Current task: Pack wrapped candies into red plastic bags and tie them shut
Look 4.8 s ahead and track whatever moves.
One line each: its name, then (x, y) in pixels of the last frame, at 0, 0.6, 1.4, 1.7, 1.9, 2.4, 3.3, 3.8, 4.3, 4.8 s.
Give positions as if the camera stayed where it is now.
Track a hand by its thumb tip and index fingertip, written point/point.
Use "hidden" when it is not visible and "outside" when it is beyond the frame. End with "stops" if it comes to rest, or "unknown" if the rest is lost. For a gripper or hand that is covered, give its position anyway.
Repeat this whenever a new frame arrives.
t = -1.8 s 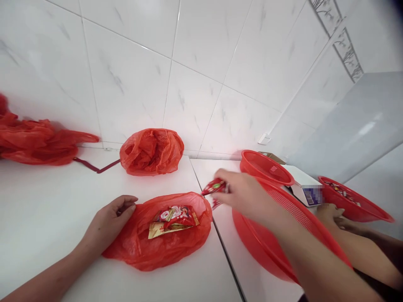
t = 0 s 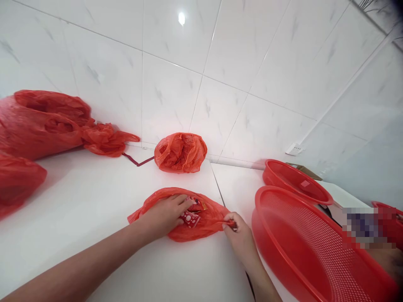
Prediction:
red plastic bag: (183, 216) (191, 200) (182, 213) (185, 215) (185, 218) (184, 218) (184, 216) (186, 219) (189, 212) (196, 209)
bunch of red and white wrapped candies: (190, 219) (192, 197) hidden hidden hidden hidden hidden hidden hidden hidden
left hand: (181, 215)/(197, 204) (168, 165)/(166, 155) (190, 170)/(194, 157) (181, 190)/(187, 181) (177, 196)/(186, 187) (186, 195)/(185, 189) (180, 184)/(176, 188) (187, 193)/(179, 196) (180, 189)/(175, 194) (181, 193)/(173, 201)
right hand: (227, 224)/(225, 223) (241, 183)/(235, 174) (176, 182)/(174, 180) (189, 182)/(184, 183) (194, 179)/(190, 189) (180, 188)/(180, 187) (184, 193)/(179, 180) (187, 187)/(186, 189) (201, 181)/(199, 178) (214, 187)/(212, 183)

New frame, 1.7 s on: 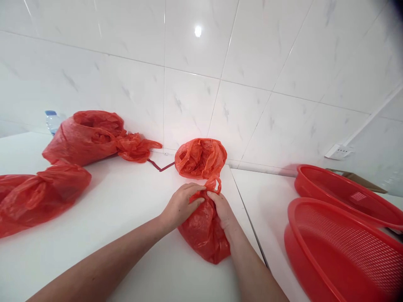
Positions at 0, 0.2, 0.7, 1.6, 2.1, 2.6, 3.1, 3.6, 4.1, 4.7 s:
red plastic bag: (205, 226) (205, 229) (204, 230) (204, 228) (207, 231) (209, 223) (216, 221) (219, 224) (76, 199) (92, 201)
left hand: (201, 199)/(207, 190) (196, 205)/(206, 195) (206, 204)/(204, 198) (199, 192)/(195, 196) (207, 202)/(198, 205) (200, 198)/(194, 203) (201, 202)/(193, 211) (205, 235)/(215, 213) (79, 207)/(88, 189) (183, 222)/(186, 203)
right hand: (208, 190)/(204, 191) (214, 188)/(209, 198) (199, 196)/(199, 195) (204, 202)/(198, 188) (207, 195)/(206, 198) (221, 190)/(219, 186) (235, 197)/(233, 192) (232, 197)/(232, 196) (232, 197)/(232, 195) (237, 206)/(235, 204)

